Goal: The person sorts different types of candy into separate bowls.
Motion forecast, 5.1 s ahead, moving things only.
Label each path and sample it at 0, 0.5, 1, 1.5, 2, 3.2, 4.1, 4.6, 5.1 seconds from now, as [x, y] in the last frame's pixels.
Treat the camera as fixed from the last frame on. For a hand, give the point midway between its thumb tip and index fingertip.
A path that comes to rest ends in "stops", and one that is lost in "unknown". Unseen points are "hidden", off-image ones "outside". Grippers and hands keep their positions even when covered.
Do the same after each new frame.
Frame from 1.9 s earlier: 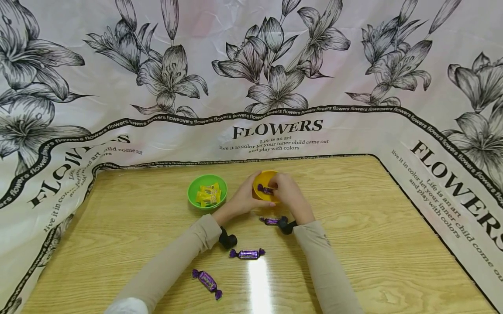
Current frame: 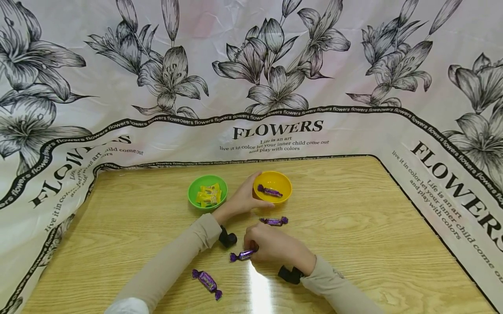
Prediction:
purple wrapped candy: [245, 255] [245, 252] [257, 224] [266, 189] [266, 193] stops
right hand: [253, 254] [254, 251] [263, 225] [270, 192] [272, 196] [272, 193] [278, 223] [280, 224] [282, 222]

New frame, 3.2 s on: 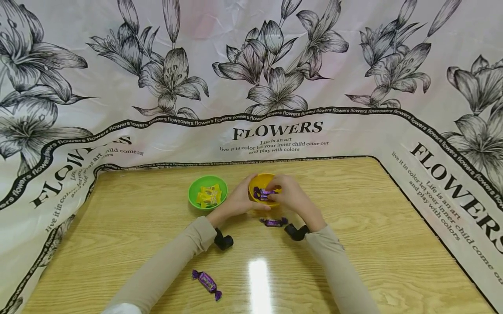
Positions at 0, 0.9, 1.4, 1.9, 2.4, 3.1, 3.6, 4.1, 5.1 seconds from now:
purple wrapped candy: [273, 222] [274, 222] [275, 224] [276, 222] [275, 198] [265, 191] stops
right hand: [271, 194] [278, 223] [280, 225] [282, 222] [280, 200] [273, 191] [273, 191] [265, 190] [221, 253]

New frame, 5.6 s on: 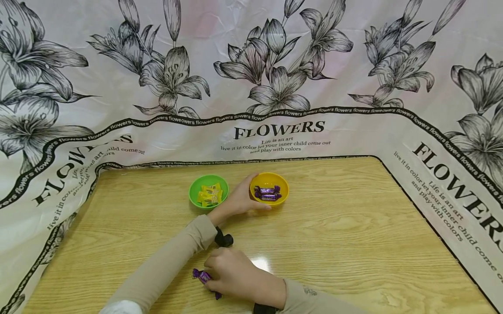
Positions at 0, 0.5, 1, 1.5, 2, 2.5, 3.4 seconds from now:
purple wrapped candy: [206, 278] [208, 276] [207, 282] [217, 269] [240, 223] [264, 188] [265, 194]
right hand: [212, 279] [214, 278] [216, 282] [224, 270] [244, 225] [267, 189] [272, 195]

